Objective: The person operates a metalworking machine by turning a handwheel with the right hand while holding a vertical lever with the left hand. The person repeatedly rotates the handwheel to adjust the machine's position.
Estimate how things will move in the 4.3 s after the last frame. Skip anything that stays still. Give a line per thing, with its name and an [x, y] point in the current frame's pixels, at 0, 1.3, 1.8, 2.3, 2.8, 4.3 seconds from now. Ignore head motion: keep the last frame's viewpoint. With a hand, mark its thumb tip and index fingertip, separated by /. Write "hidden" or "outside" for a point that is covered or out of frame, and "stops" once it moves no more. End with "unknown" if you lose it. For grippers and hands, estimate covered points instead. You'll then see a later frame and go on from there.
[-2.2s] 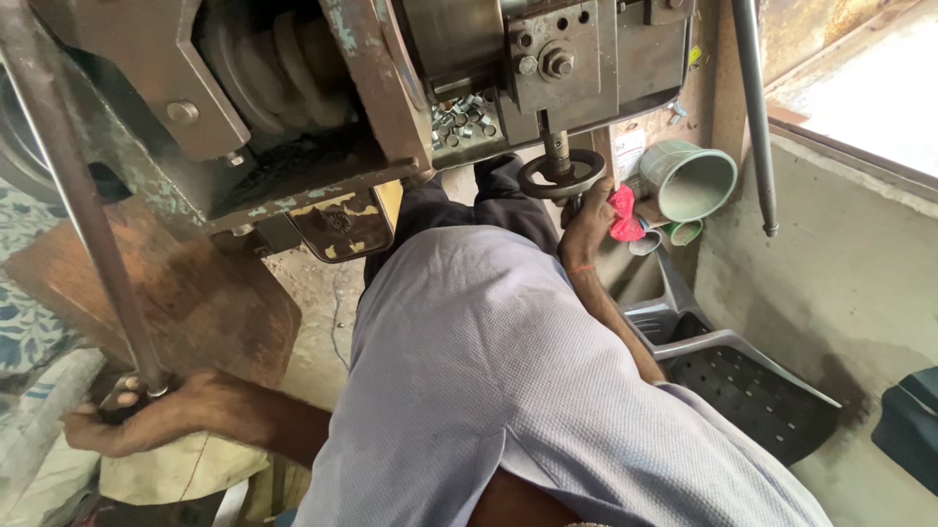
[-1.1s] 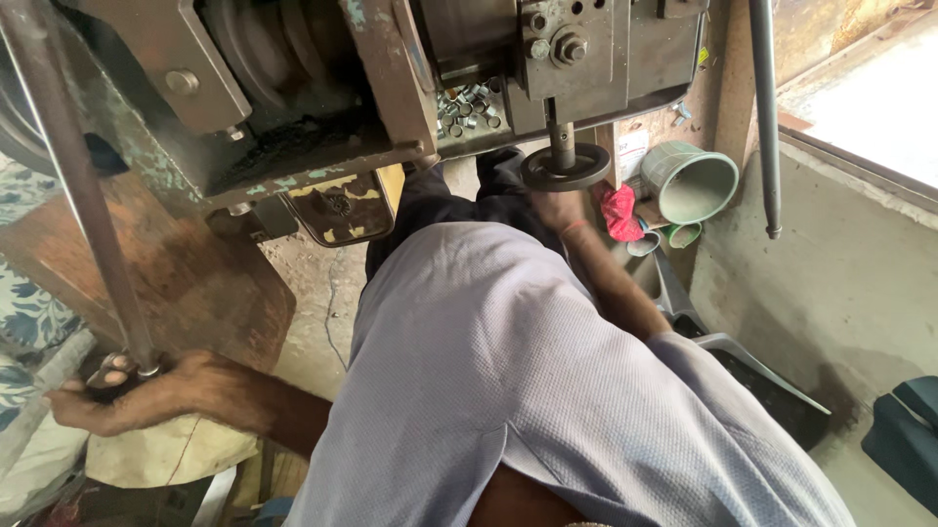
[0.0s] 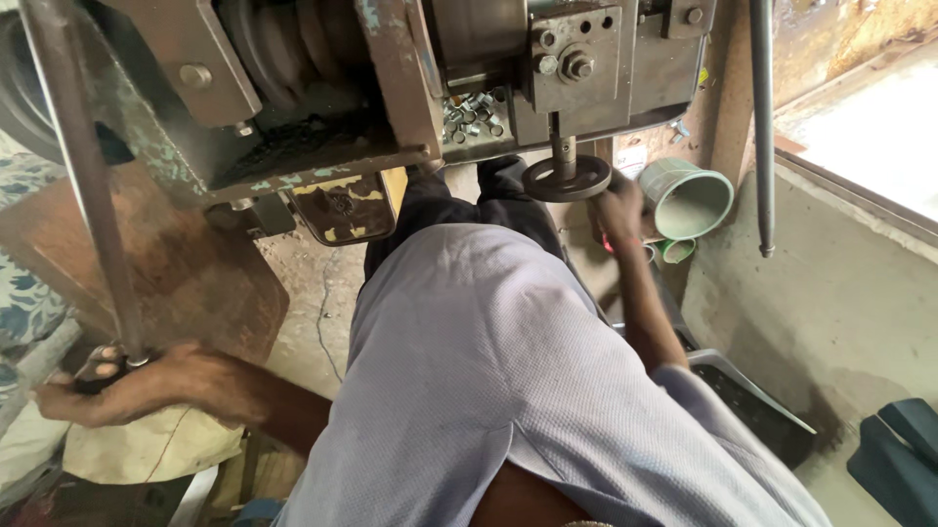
right hand: [586, 189]/[581, 183] [539, 200]/[547, 201] [521, 202]/[527, 203] [563, 205]/[557, 199] [594, 176]/[568, 205] [522, 196]/[526, 193]

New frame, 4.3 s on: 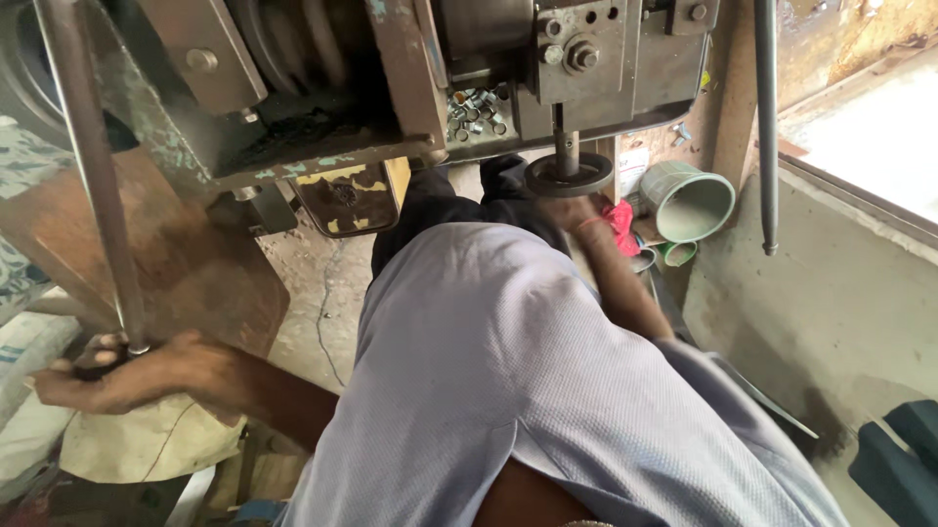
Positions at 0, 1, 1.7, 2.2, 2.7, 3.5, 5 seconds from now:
right hand: [525, 190]/[529, 187] [629, 165]/[589, 203] [583, 203]/[573, 206] [513, 193]/[523, 198] [546, 193]/[537, 213] [600, 176]/[573, 200] [564, 186]/[550, 209]

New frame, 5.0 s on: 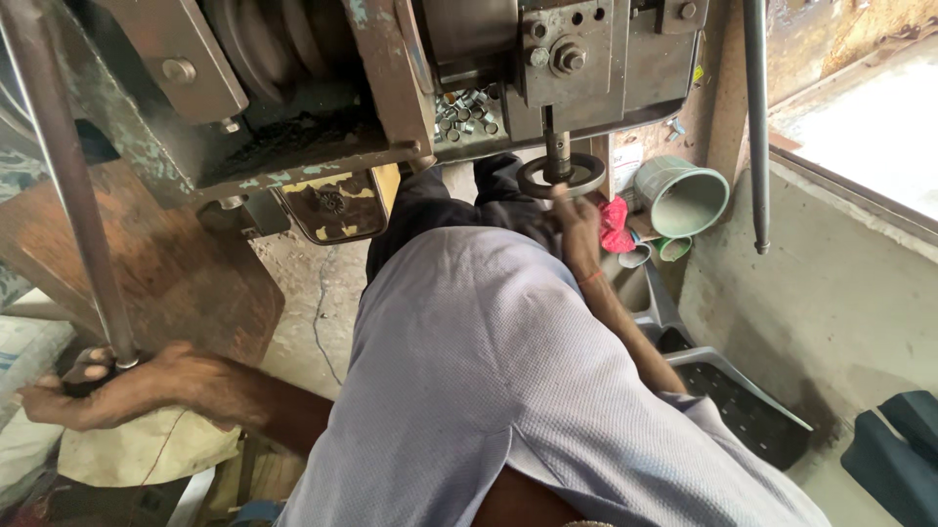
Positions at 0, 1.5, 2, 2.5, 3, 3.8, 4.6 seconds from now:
long steel lever with black knob: [70, 184] [88, 190] [81, 196] [81, 194] [79, 196] [78, 193] [92, 186]
left hand: [28, 402]/[71, 382] [63, 402]/[88, 381] [31, 405]/[59, 379] [40, 404]/[73, 380] [34, 401]/[73, 389] [31, 402]/[73, 383] [48, 398]/[77, 384]
right hand: [559, 188]/[546, 211] [548, 175]/[549, 177] [529, 194]/[526, 201] [624, 165]/[579, 188] [546, 186]/[543, 174] [555, 199]/[551, 192] [624, 161]/[591, 198]

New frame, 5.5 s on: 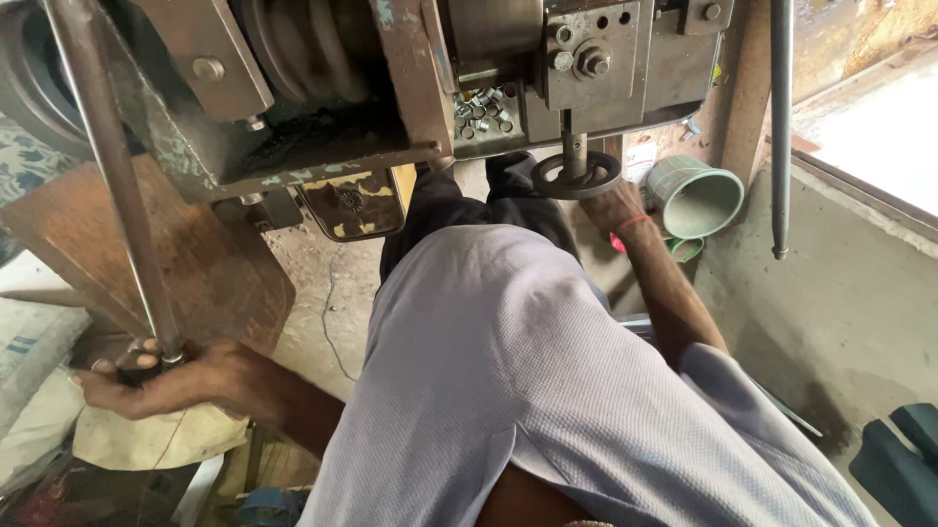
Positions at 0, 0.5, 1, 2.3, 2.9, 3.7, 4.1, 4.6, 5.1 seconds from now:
left hand: [87, 387]/[111, 368] [59, 394]/[91, 370] [68, 397]/[99, 369] [67, 395]/[89, 371] [62, 392]/[91, 369] [68, 393]/[96, 371] [69, 387]/[95, 367] [59, 388]/[85, 370] [66, 396]/[81, 363]
right hand: [580, 189]/[565, 178] [588, 180]/[585, 181] [634, 172]/[591, 189] [545, 186]/[544, 180] [587, 182]/[568, 212] [535, 195]/[539, 191] [548, 215]/[547, 217] [548, 207]/[550, 193] [596, 182]/[575, 207]

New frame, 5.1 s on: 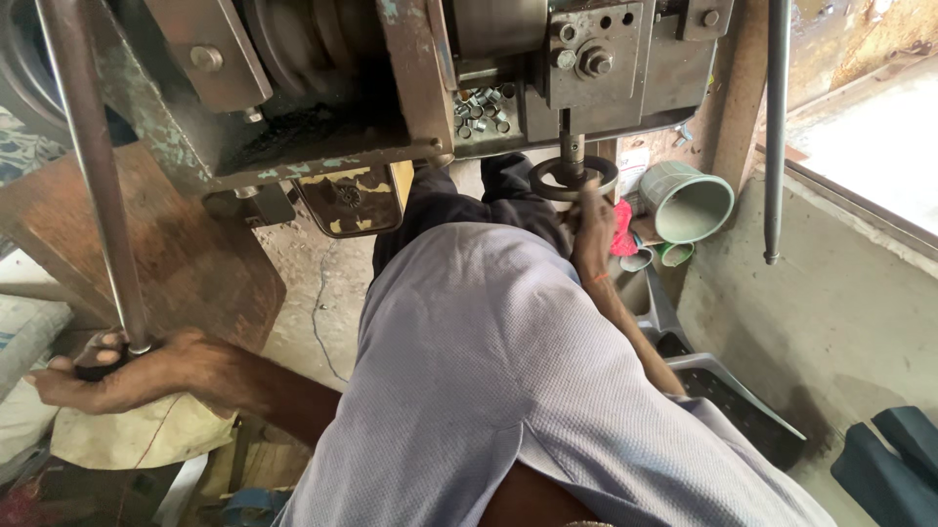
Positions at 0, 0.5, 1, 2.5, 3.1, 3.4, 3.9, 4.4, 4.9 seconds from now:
right hand: [593, 183]/[571, 208] [645, 168]/[598, 191] [583, 183]/[579, 180] [644, 171]/[595, 187] [534, 182]/[545, 180] [562, 213]/[558, 209] [536, 200]/[539, 192] [591, 183]/[570, 203] [624, 169]/[591, 197]

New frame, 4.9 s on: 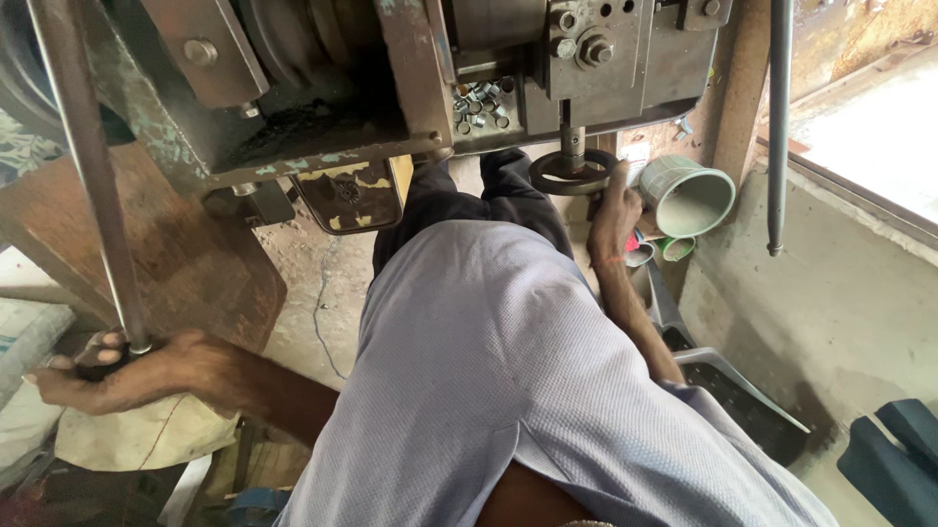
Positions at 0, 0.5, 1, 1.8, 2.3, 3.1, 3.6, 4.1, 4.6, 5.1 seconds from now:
left hand: [55, 388]/[74, 356] [51, 383]/[76, 358] [44, 397]/[72, 364] [46, 391]/[69, 361] [44, 386]/[75, 358] [39, 388]/[72, 363] [38, 388]/[71, 362] [50, 388]/[77, 358] [48, 388]/[75, 368] [67, 380]/[92, 360]
right hand: [622, 167]/[589, 195] [598, 207]/[586, 216] [520, 188]/[528, 194] [639, 167]/[589, 179] [541, 188]/[544, 186] [527, 185]/[536, 188] [541, 198]/[539, 207] [645, 167]/[596, 184] [550, 178]/[551, 169] [570, 183]/[561, 172]

